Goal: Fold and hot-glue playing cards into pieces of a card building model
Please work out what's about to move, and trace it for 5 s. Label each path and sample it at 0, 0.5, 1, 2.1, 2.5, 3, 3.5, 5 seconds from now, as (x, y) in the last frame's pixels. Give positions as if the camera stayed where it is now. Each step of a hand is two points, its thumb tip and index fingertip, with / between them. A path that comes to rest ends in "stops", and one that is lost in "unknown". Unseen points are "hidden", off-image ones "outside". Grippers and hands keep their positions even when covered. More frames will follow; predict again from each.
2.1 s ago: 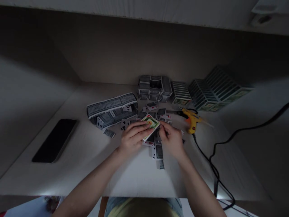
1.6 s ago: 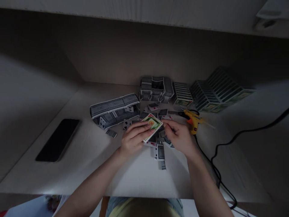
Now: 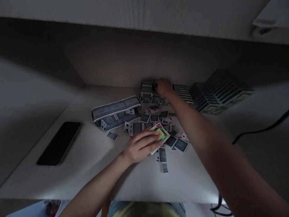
green playing card box: (159, 137) (158, 137) (159, 137) (151, 130) (150, 133) (149, 137) (146, 137) (149, 141)
left hand: (156, 147)/(163, 144) (156, 147)/(163, 143) (156, 147)/(163, 144) (150, 137)/(157, 133) (150, 138)/(151, 123) (149, 139)/(152, 130) (149, 141)/(150, 129) (150, 145)/(152, 125)
right hand: (156, 87)/(153, 85) (159, 79)/(158, 77) unknown

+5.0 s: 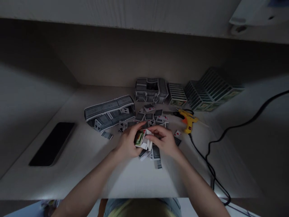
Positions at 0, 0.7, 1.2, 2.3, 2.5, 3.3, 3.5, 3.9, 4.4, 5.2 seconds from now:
green playing card box: (142, 139) (146, 139) (146, 136) (149, 137) (149, 136) (152, 127) (153, 126) (153, 126) (158, 124) (163, 125)
left hand: (143, 143)/(145, 123) (151, 156)/(148, 141) (152, 152)/(152, 141) (150, 152)/(149, 122) (150, 148)/(147, 121) (139, 124)/(146, 124) (139, 123)/(145, 124) (144, 129)/(144, 124) (141, 127)/(140, 123) (142, 136)/(145, 130)
right hand: (146, 138)/(147, 132) (149, 127)/(143, 137) (150, 126)/(144, 129) (155, 128)/(145, 134) (154, 126)/(146, 129) (148, 140)/(156, 118) (151, 138)/(159, 115) (153, 134)/(160, 114) (164, 121)/(165, 111) (168, 116)/(165, 116)

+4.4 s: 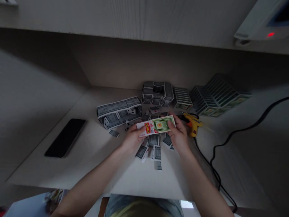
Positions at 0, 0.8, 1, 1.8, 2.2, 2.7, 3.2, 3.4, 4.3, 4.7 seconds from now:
green playing card box: (163, 125) (168, 126) (174, 122) (175, 123) (174, 125) (173, 125) (179, 120) (182, 121) (177, 119) (184, 113)
deck of playing cards: (145, 128) (151, 132) (151, 131) (154, 134) (155, 135) (154, 134) (147, 123) (148, 125) (148, 130) (148, 131)
left hand: (147, 127)/(146, 123) (148, 135)/(151, 129) (146, 134)/(149, 131) (148, 136)/(153, 135) (147, 138)/(152, 136) (146, 138)/(153, 135) (146, 126)/(140, 120) (147, 125)/(144, 122) (148, 128)/(147, 124) (147, 128)/(145, 122)
right hand: (170, 122)/(171, 112) (174, 117)/(170, 117) (180, 115)/(175, 117) (182, 115)/(175, 118) (180, 116)/(175, 118) (179, 116)/(175, 119) (187, 115)/(180, 118) (192, 115)/(184, 117) (192, 121)/(186, 113) (199, 116)/(181, 114)

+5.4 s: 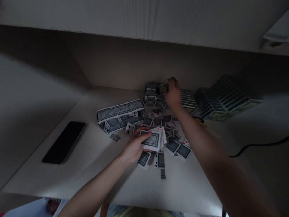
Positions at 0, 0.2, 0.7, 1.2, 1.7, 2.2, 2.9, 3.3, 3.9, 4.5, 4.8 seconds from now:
deck of playing cards: (152, 139) (152, 139) (149, 136) (136, 125) (144, 148) (149, 145) (162, 160) stops
joker playing card: hidden hidden hidden hidden hidden hidden (159, 132) (158, 137) (157, 137) stops
left hand: (152, 134)/(150, 131) (151, 134)/(149, 130) (147, 129)/(146, 128) (133, 120)/(132, 118) (148, 140)/(147, 139) (147, 135)/(146, 136) (151, 138)/(147, 123) (160, 152)/(154, 124) (160, 149)/(150, 132) (160, 145)/(154, 130) (160, 143)/(155, 133)
right hand: (167, 88)/(168, 80) (164, 87)/(164, 86) (159, 90)/(158, 89) (140, 172)/(133, 165) (161, 144)/(154, 137) (147, 155)/(150, 136) (162, 139)/(157, 141) (161, 142)/(160, 141) (159, 153)/(161, 133) (161, 143)/(161, 134) (161, 140)/(161, 138)

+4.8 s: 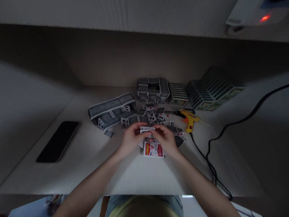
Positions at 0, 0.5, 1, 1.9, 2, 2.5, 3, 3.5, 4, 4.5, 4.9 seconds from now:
joker playing card: (147, 130) (147, 129) (148, 128) (147, 132) (147, 132) (147, 134) stops
left hand: (151, 133)/(147, 125) (149, 131)/(147, 127) (148, 129)/(146, 125) (147, 130)/(147, 127) (147, 131)/(146, 127) (148, 133)/(148, 132) (148, 136)/(147, 131) (150, 135)/(146, 131) (150, 136)/(146, 132) stops
right hand: (151, 131)/(152, 129) (152, 131)/(151, 127) (152, 130)/(154, 129) (148, 135)/(148, 138) (148, 135)/(149, 136) stops

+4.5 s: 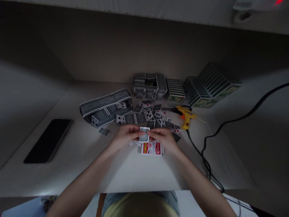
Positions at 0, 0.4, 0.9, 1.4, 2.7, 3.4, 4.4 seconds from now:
left hand: (146, 133)/(143, 131) (146, 133)/(143, 132) (147, 134)/(143, 132) (146, 134)/(143, 132) (147, 131)/(145, 132) (144, 131)/(142, 138) (143, 130)/(141, 139)

